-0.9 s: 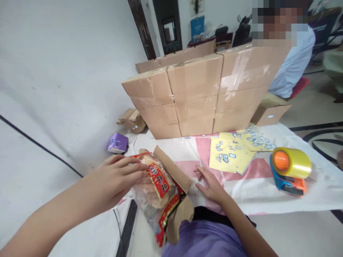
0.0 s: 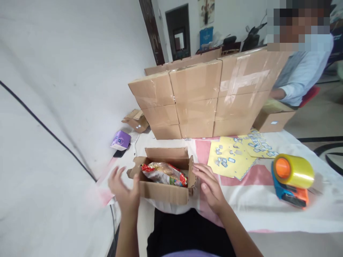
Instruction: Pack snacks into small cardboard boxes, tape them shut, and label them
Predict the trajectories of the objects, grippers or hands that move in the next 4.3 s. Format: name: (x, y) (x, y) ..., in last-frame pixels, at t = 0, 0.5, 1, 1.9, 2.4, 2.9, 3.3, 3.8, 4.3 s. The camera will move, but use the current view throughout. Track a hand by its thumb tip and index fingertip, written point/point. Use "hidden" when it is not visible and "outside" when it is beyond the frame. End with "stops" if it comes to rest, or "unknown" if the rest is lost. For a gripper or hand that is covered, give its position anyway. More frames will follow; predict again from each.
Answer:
small cardboard box: (164, 178) (166, 178) (166, 175) (169, 164) (171, 164) (171, 163) (169, 166) stops
blue and orange tape dispenser with yellow roll: (292, 179) (292, 179) (292, 179) (292, 179) (292, 179) (293, 189) (294, 195) hidden hidden
left hand: (137, 174)/(127, 165) (156, 196)/(158, 175) (165, 198)/(174, 173) (171, 176)/(170, 165) (177, 174)/(172, 164) (178, 173)/(172, 161) (178, 182)/(180, 179) (252, 201)/(256, 204) (249, 209)/(246, 224)
right hand: (203, 186)/(193, 173) (182, 179)/(179, 176) (183, 170)/(181, 154) (187, 168)/(183, 159) (206, 170)/(209, 154) unknown

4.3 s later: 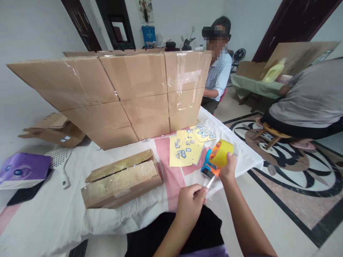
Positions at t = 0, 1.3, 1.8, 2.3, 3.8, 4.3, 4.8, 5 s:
blue and orange tape dispenser with yellow roll: hidden (217, 177) (212, 184) (225, 164) (219, 150) stops
strip of clear tape: (211, 183) hidden hidden (187, 190) (148, 182) (136, 171) stops
left hand: (206, 188)/(206, 201) (197, 203)/(201, 208) (192, 203)/(195, 207) (163, 190)/(169, 190) (118, 174)/(123, 166) (123, 181)/(129, 166) (122, 190)/(137, 176) (123, 191)/(137, 176)

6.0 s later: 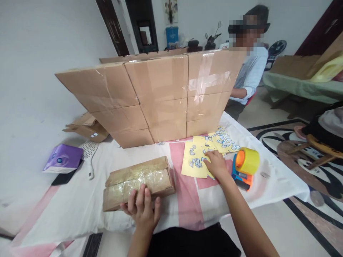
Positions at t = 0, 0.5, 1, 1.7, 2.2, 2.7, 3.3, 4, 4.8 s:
small blue-bordered label: hidden hidden hidden hidden hidden hidden (209, 150) (201, 180) (200, 197)
left hand: (156, 195)/(148, 189) (154, 194)/(148, 189) (156, 194)/(148, 188) (156, 195)/(148, 188) (156, 194)/(150, 188) (156, 193)/(151, 188) (156, 193)/(150, 188) (195, 180)/(197, 179) (193, 201)/(198, 209)
right hand: (205, 159)/(204, 156) (203, 163)/(200, 160) (207, 159)/(204, 161) (196, 159)/(195, 155) (198, 157)/(195, 157) (201, 157)/(198, 154) (211, 153)/(209, 151) (197, 184)/(204, 200) (202, 207)/(201, 207)

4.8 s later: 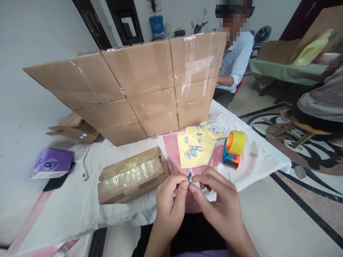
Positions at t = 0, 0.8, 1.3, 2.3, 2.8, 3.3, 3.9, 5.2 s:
small blue-bordered label: (190, 177) (189, 181) (189, 181) (190, 178) (188, 175) (189, 173) (192, 163) (172, 159)
white label backing paper: hidden hidden hidden hidden (185, 177) (182, 175) (166, 171) hidden
left hand: (184, 182)/(189, 187) (185, 189)/(193, 193) (186, 188)/(191, 192) (183, 180)/(187, 187) (178, 176)/(183, 183) (175, 174)/(179, 181) (160, 172)/(165, 178) (122, 183)/(121, 176)
right hand: (193, 185)/(192, 185) (195, 184)/(197, 195) (194, 185)/(193, 191) (196, 177)/(193, 187) (195, 174)/(191, 183) (195, 174)/(190, 179) (197, 160)/(195, 167) (171, 158)/(174, 165)

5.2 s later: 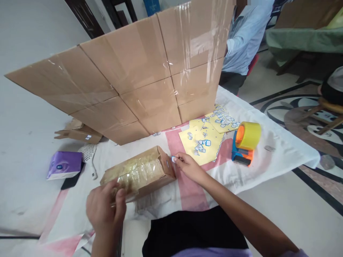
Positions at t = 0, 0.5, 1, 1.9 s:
small blue-bordered label: (174, 159) (169, 165) (168, 164) (167, 161)
left hand: (121, 188)/(120, 180) (116, 179)/(120, 175) (118, 179)/(120, 176) (120, 177)/(121, 174)
right hand: (173, 158)/(177, 164) (169, 162)/(171, 168) (169, 163)/(172, 164) (171, 169)/(165, 164)

